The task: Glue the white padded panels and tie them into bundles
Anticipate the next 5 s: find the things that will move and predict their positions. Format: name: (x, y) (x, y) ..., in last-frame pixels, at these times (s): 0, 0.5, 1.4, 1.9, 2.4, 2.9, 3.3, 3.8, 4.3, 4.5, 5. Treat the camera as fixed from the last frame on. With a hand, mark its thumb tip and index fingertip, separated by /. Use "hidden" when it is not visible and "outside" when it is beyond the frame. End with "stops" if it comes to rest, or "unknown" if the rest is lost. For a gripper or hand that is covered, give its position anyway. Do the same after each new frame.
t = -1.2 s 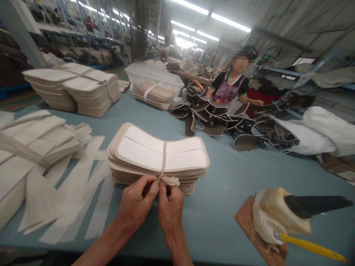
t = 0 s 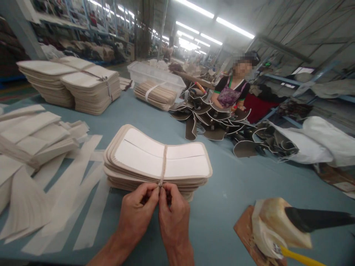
left hand: (158, 189)/(161, 192) (159, 191)/(160, 192) (161, 188)/(162, 191) (167, 191)/(164, 193) (163, 190)/(161, 188) (160, 191)/(161, 190) (158, 192)/(162, 190) (156, 192)/(162, 190) (152, 190)/(156, 194) (152, 180)/(155, 183) (157, 183)/(162, 184)
right hand: (164, 189)/(159, 191) (165, 190)/(159, 195) (167, 194)/(161, 201) (164, 196)/(159, 198) (166, 202)/(160, 204) (161, 188)/(158, 195) (159, 187)/(161, 194) (158, 185)/(159, 193) (159, 188)/(160, 198) (164, 189)/(165, 196) (167, 190)/(170, 205)

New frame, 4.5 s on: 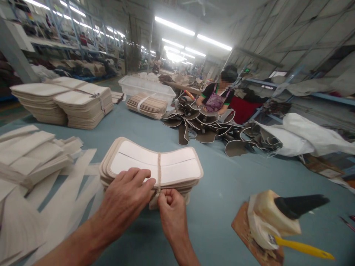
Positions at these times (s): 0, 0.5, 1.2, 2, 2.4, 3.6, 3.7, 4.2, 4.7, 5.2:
left hand: (146, 186)/(149, 188) (152, 188)/(156, 189) (158, 177)/(155, 182) (151, 192)/(153, 196) (156, 199)/(163, 196) (158, 199)/(159, 201) (159, 199)/(160, 200) (156, 199)/(159, 199) stops
right hand: (158, 193)/(160, 200) (161, 193)/(165, 207) (160, 191)/(161, 203) (160, 194)/(164, 203) (158, 195)/(165, 205) (162, 197)/(160, 198) (162, 197)/(162, 196) (159, 195)/(157, 199) stops

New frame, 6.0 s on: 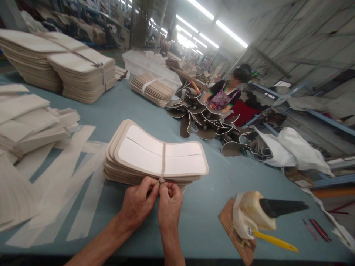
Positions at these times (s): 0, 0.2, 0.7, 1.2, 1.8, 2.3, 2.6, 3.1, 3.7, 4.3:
right hand: (164, 184)/(161, 186) (169, 189)/(165, 194) (159, 185)/(157, 189) (162, 182)/(159, 188) (163, 191)/(159, 197) unknown

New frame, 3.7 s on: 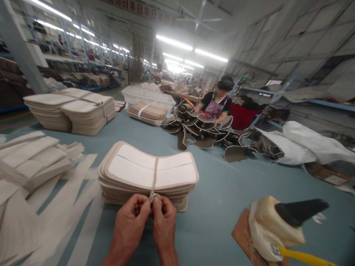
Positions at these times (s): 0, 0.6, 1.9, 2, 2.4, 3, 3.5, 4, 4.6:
left hand: (152, 200)/(149, 208) (151, 197)/(149, 205) (152, 197)/(148, 208) (151, 200)/(147, 210) (140, 217)/(139, 228) (150, 210)/(150, 199) (153, 206)/(154, 208) (149, 198)/(151, 208) (150, 214)/(147, 230)
right hand: (157, 197)/(150, 204) (156, 196)/(150, 205) (155, 197)/(150, 207) (155, 197)/(149, 207) (156, 198)/(150, 213) (157, 202)/(155, 219) (161, 201)/(164, 219) (161, 208)/(162, 227) (164, 201)/(161, 215)

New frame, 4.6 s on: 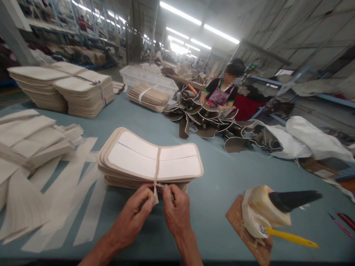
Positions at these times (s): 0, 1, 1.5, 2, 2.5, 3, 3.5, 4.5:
left hand: (155, 198)/(152, 211) (155, 193)/(153, 188) (151, 187)/(151, 189) (149, 188)/(152, 191) (149, 192)/(153, 194) (149, 193)/(153, 194) (147, 189)/(148, 193) (151, 185)/(150, 188)
right hand: (167, 186)/(163, 198) (150, 198)/(144, 211) (166, 190)/(160, 199) (159, 179)/(155, 181) (156, 185)/(152, 191) (156, 184)/(151, 191) (155, 186)/(150, 188) (165, 178)/(161, 181)

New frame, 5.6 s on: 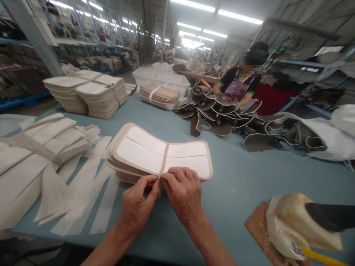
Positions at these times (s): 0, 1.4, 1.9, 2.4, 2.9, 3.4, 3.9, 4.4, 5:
left hand: (156, 180)/(158, 181) (158, 180)/(156, 188) (157, 183)/(156, 190) (149, 185)/(150, 184) (157, 182)/(160, 183) (158, 180)/(161, 186) (152, 181)/(153, 187) (150, 183)/(153, 188) (145, 181)/(149, 187)
right hand: (163, 175)/(164, 179) (163, 174)/(164, 179) (163, 173)/(164, 179) (163, 173)/(164, 178) (164, 173)/(165, 178) (164, 173)/(165, 179) (163, 174)/(164, 180) (159, 175)/(159, 179) (155, 176)/(156, 181)

